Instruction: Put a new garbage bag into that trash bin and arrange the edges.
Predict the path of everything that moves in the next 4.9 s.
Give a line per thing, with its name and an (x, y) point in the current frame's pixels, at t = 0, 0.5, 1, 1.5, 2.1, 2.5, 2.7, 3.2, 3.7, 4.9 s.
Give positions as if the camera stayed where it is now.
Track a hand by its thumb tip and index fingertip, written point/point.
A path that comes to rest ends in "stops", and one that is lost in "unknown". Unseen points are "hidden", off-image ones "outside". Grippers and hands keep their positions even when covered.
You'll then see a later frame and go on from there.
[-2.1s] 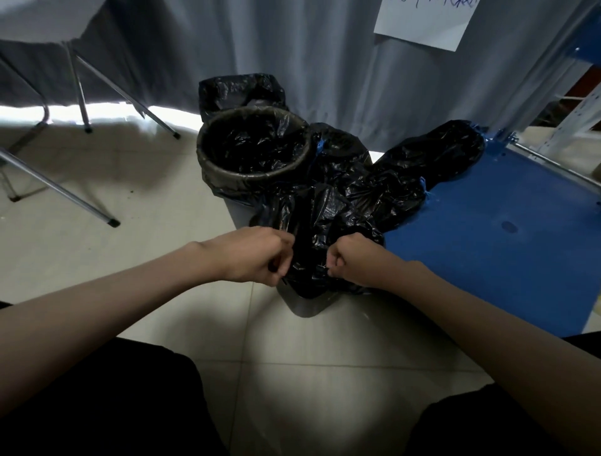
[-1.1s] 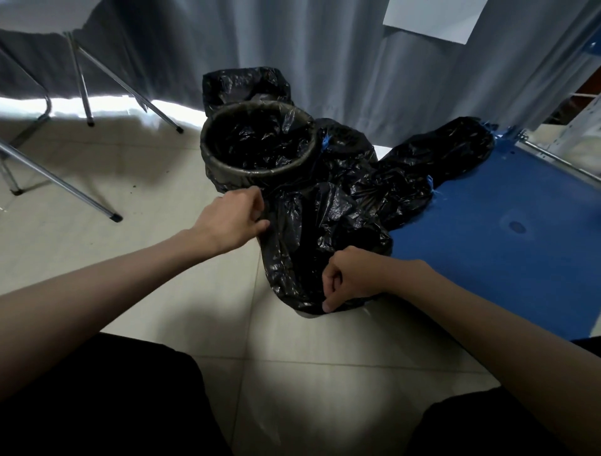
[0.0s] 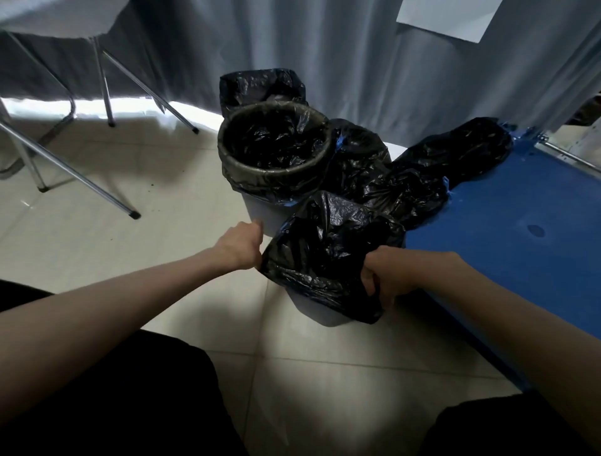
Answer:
black garbage bag: (329, 254) (338, 247) (348, 245) (341, 250) (345, 257) (344, 249) (340, 250) (321, 243) (307, 236) (295, 243)
gray rectangular trash bin: (327, 280) (327, 280) (327, 280) (327, 280) (327, 280) (346, 273) (342, 272) (324, 263) (304, 257) (294, 260)
left hand: (258, 264)/(255, 240) (321, 293)/(317, 282) (333, 295)/(324, 282) (318, 283)/(317, 247) (360, 238)/(356, 228) (417, 267)/(402, 264) (401, 274)/(400, 266) (376, 281)/(378, 272) (339, 277)/(349, 275) (358, 245)/(333, 246)
right hand: (388, 305)/(373, 294) (377, 283)/(389, 280) (375, 289)/(376, 289) (366, 281)/(368, 266) (405, 225)/(395, 232) (410, 269)/(413, 275) (401, 269)/(407, 271) (391, 267)/(399, 265) (377, 218)/(371, 224) (353, 257)/(356, 259)

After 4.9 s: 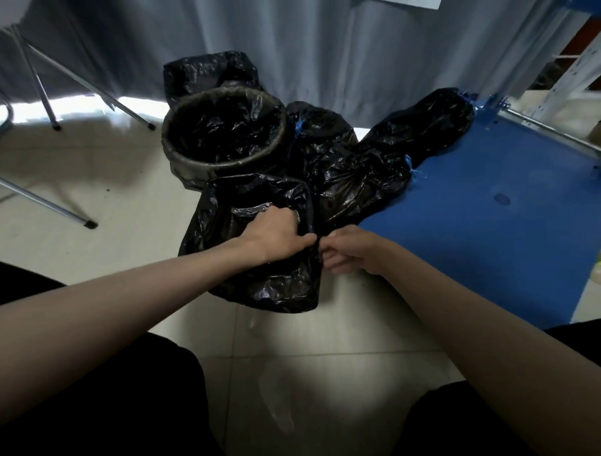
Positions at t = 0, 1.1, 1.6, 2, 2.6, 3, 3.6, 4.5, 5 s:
black garbage bag: (254, 240) (250, 235) (249, 237) (249, 234) (240, 242) (239, 241) (226, 253) (237, 242) (238, 246)
gray rectangular trash bin: (255, 258) (250, 253) (250, 255) (249, 253) (242, 262) (240, 258) (226, 267) (235, 259) (238, 262)
left hand: (319, 235)/(294, 239) (285, 270)/(278, 269) (312, 251)/(313, 243) (263, 282)/(278, 274) (295, 264)/(285, 256) (304, 251)/(288, 249) (253, 306)/(248, 286) (288, 282)/(271, 273) (298, 258)/(277, 256)
right hand: (318, 247)/(320, 249) (342, 256)/(349, 255) (321, 240)/(317, 239) (324, 228)/(326, 230) (312, 211)/(305, 213) (313, 219)/(308, 216) (307, 211)/(305, 216) (307, 201)/(305, 203) (312, 216)/(307, 222)

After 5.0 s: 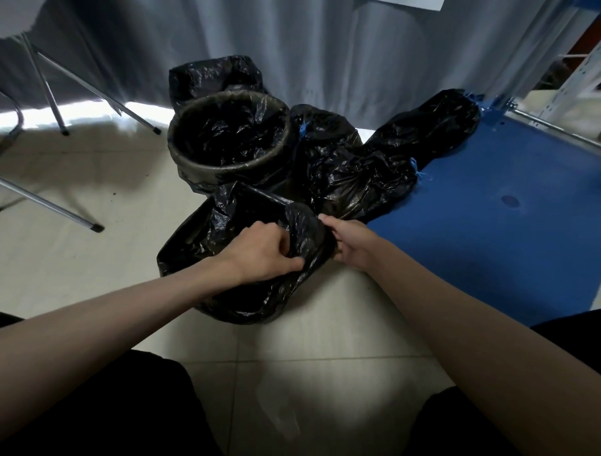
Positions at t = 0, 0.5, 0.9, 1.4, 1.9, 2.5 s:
black garbage bag: (242, 249) (241, 251) (243, 262) (244, 252) (248, 252) (206, 227)
gray rectangular trash bin: (242, 265) (242, 266) (243, 272) (246, 266) (250, 269) (209, 248)
left hand: (302, 262)/(282, 260) (290, 276)/(282, 264) (283, 238)/(266, 243) (192, 233)/(184, 221) (231, 299)/(206, 243) (187, 257)/(163, 197)
right hand: (316, 219)/(311, 225) (318, 212)/(316, 219) (289, 224)/(301, 226) (289, 218)/(304, 209) (294, 294)/(301, 236) (233, 255)/(253, 204)

